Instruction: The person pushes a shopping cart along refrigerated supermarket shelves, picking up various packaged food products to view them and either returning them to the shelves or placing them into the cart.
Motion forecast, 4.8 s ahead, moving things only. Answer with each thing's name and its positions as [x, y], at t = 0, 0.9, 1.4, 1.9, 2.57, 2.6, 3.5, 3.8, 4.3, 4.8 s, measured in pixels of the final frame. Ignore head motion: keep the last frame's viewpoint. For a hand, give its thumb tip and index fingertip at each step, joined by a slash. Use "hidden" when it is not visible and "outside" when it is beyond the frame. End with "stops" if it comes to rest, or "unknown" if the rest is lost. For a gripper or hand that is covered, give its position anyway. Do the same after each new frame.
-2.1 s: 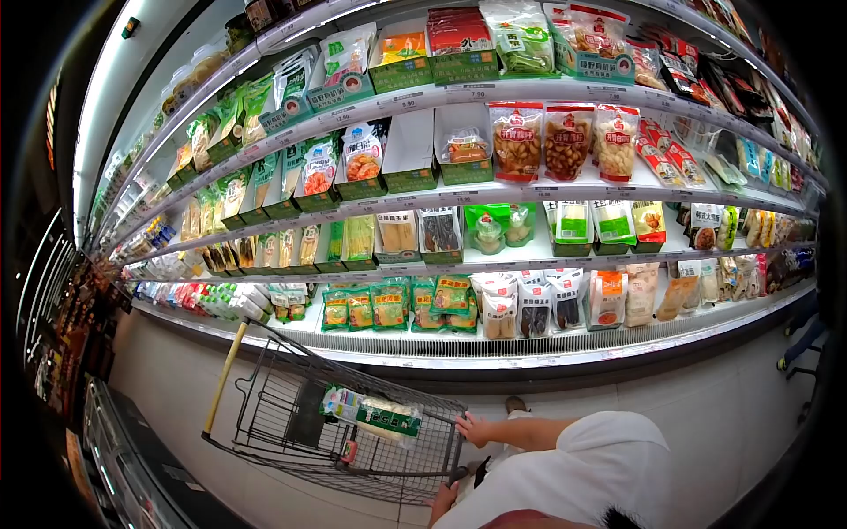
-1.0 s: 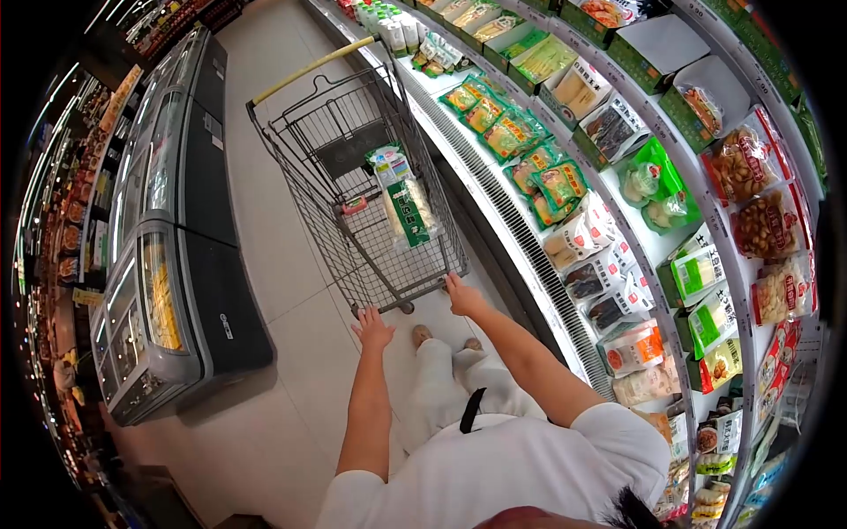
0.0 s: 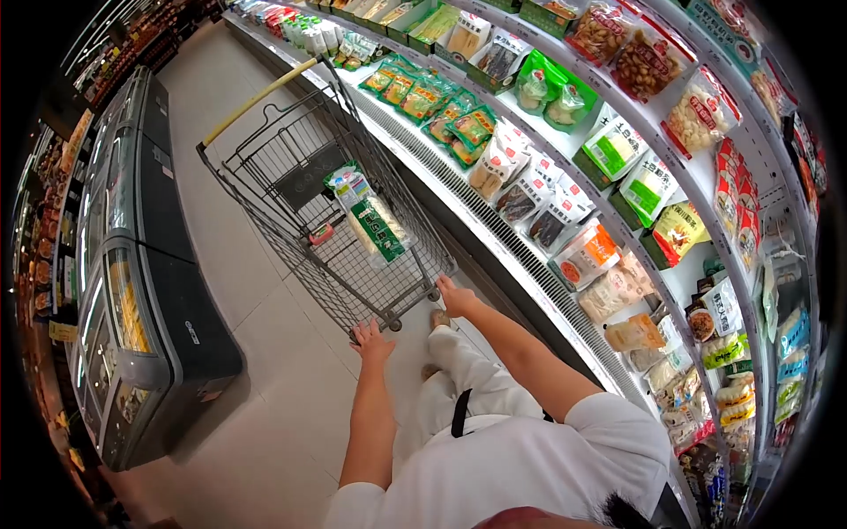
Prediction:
wire shopping cart with yellow handle: [333, 205] [373, 263] [408, 289] [426, 318] [443, 340] [442, 340] [444, 357] [442, 353] [440, 347] [454, 353]
noodle bag with dark green label: [377, 229] [377, 229] [377, 229] [377, 229] [377, 229] [377, 229] [496, 359] [501, 364] [556, 453] outside
left hand: [396, 343]/[372, 319] [451, 410]/[426, 387] unknown
right hand: [449, 311]/[439, 279] [508, 382]/[497, 355] [536, 406]/[528, 380] [565, 433]/[560, 409] [577, 450]/[569, 432] [576, 453]/[569, 436] [520, 379]/[517, 382] [520, 381]/[520, 383] [556, 445]/[554, 445] outside

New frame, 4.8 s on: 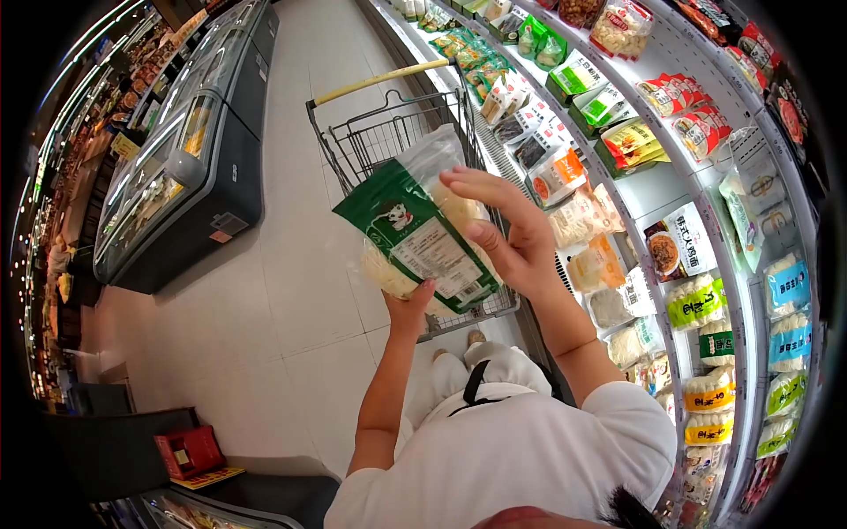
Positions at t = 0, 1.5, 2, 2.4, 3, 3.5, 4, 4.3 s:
wire shopping cart with yellow handle: [384, 148] [384, 148] [384, 148] [384, 148] [384, 148] [384, 148] [384, 148] [426, 212]
noodle bag with dark green label: [421, 231] [582, 329] [671, 399] [681, 395] [710, 355] [707, 349] stops
left hand: [435, 282]/[409, 255] [557, 319]/[583, 329] [662, 395]/[668, 423] [661, 384]/[665, 396] [701, 353]/[698, 327] [691, 370]/[696, 346] [543, 357]/[546, 342] [430, 320]/[424, 305]
right hand: [463, 231]/[455, 186] [593, 367]/[596, 355] [670, 405]/[663, 389] [686, 405]/[688, 392] [727, 361]/[727, 358] [720, 354]/[727, 356] [613, 373]/[634, 364] [525, 319]/[530, 304]

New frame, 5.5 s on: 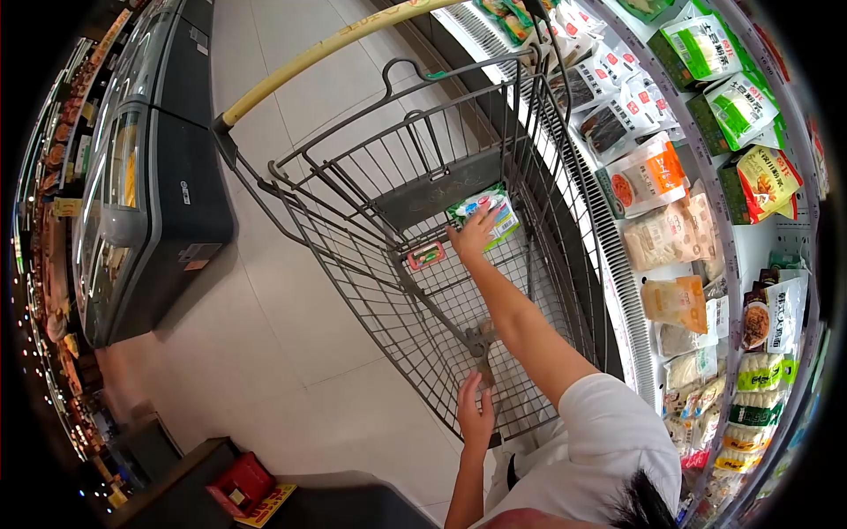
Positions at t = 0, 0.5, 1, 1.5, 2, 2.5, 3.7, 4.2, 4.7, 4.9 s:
wire shopping cart with yellow handle: [437, 245] [440, 245] [467, 255] stops
green and white kimchi pouch: [484, 217] [500, 215] [494, 286] [475, 291] [470, 292] [502, 356] [349, 484] [248, 496] [146, 353] [107, 258]
left hand: [488, 391]/[479, 376] [489, 385]/[482, 369] [485, 365]/[460, 345] [511, 383]/[496, 370] [494, 358]/[477, 350] [494, 367]/[484, 358] [317, 488]/[328, 471] [226, 490]/[236, 474] [130, 362]/[141, 347] [102, 277]/[114, 263]
right hand: [450, 229]/[489, 203] [484, 231]/[507, 206] [546, 280]/[540, 260] [478, 314]/[503, 293] [485, 313]/[492, 312] [506, 403]/[507, 399] [393, 480]/[382, 468] [274, 509]/[269, 495] [161, 360]/[171, 344] [108, 259]/[119, 257]

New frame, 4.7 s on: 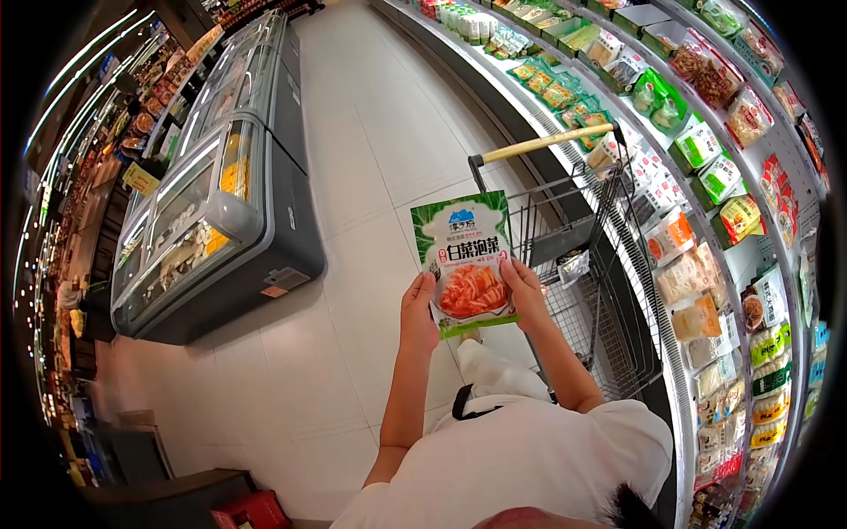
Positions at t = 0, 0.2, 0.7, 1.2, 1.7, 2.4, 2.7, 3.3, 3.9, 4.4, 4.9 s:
wire shopping cart with yellow handle: [576, 271] [576, 271] [576, 271] [576, 271] [576, 271] [576, 271] [576, 271] [576, 271] [576, 271] [582, 252] [549, 182]
green and white kimchi pouch: [466, 263] [446, 191] [442, 82] [478, 52] [524, 21] outside outside stops
left hand: [428, 273]/[437, 266] [410, 204]/[419, 202] [415, 83]/[425, 84] [459, 49]/[466, 53] [509, 19]/[513, 20] outside outside outside [507, 69]/[525, 67] [489, 81]/[508, 83] [487, 74]/[501, 83]
right hand: [504, 260]/[491, 261] [484, 188]/[470, 194] [464, 79]/[456, 85] [493, 55]/[488, 58] [529, 21]/[530, 25] outside outside outside [515, 93]/[525, 90] [520, 129]/[526, 132] [474, 80]/[493, 81]

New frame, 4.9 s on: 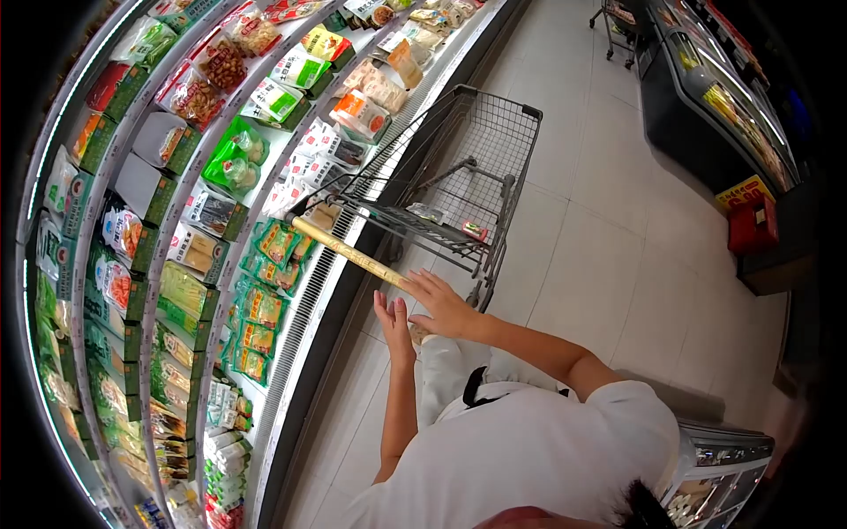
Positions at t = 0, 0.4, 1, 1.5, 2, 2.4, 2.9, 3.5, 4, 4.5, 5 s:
wire shopping cart with yellow handle: [443, 192] [414, 243] [389, 299] [385, 321] [384, 326] [381, 332] [372, 315] stops
black and white noodle sauce packet: [425, 212] [425, 212] [425, 212] [425, 212] [326, 300] [315, 305] [307, 339] [319, 381] [345, 393] [413, 392] [475, 361]
left hand: [397, 299]/[379, 291] [391, 362]/[371, 355] [366, 422]/[342, 418] [362, 436]/[351, 435] [361, 444]/[350, 443] [356, 448]/[344, 447] [351, 428]/[318, 437] [359, 424]/[339, 406] [370, 413]/[359, 400] [424, 364]/[430, 356] [437, 342]/[449, 337]
right hand: [414, 315]/[409, 279] [452, 360]/[439, 345] [412, 338]/[408, 327] [389, 319]/[394, 317] [376, 321]/[381, 324] [370, 310]/[374, 305] [327, 306]/[324, 306] [366, 401]/[345, 373] [385, 389]/[378, 380] [450, 328]/[444, 328] [475, 312]/[469, 311]

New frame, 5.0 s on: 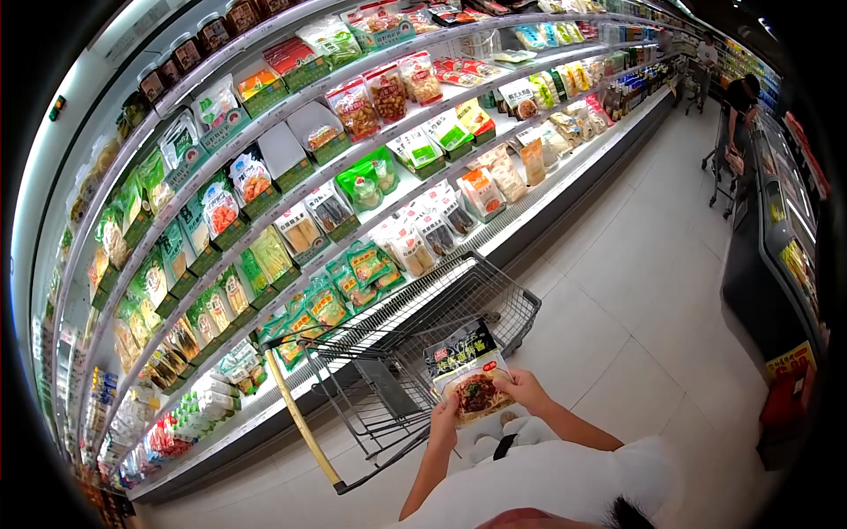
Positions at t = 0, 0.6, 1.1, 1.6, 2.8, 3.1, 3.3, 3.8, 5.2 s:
black and white noodle sauce packet: [467, 372] [534, 328] [628, 243] [626, 227] [572, 163] [562, 141] [557, 130] [533, 120] [504, 112]
left hand: [453, 393]/[465, 396] [510, 352]/[516, 355] [611, 268]/[613, 273] [614, 245]/[616, 254] [578, 174]/[573, 182] [567, 150]/[561, 154] [561, 138]/[552, 144] [549, 147]/[544, 152] [542, 150]/[537, 156]
right hand: [495, 382]/[492, 381] [551, 350]/[545, 348] [646, 264]/[639, 264] [643, 251]/[636, 250] [589, 171]/[584, 176] [577, 146]/[573, 150] [570, 135]/[567, 139] [545, 121]/[543, 126] [527, 131]/[524, 134]

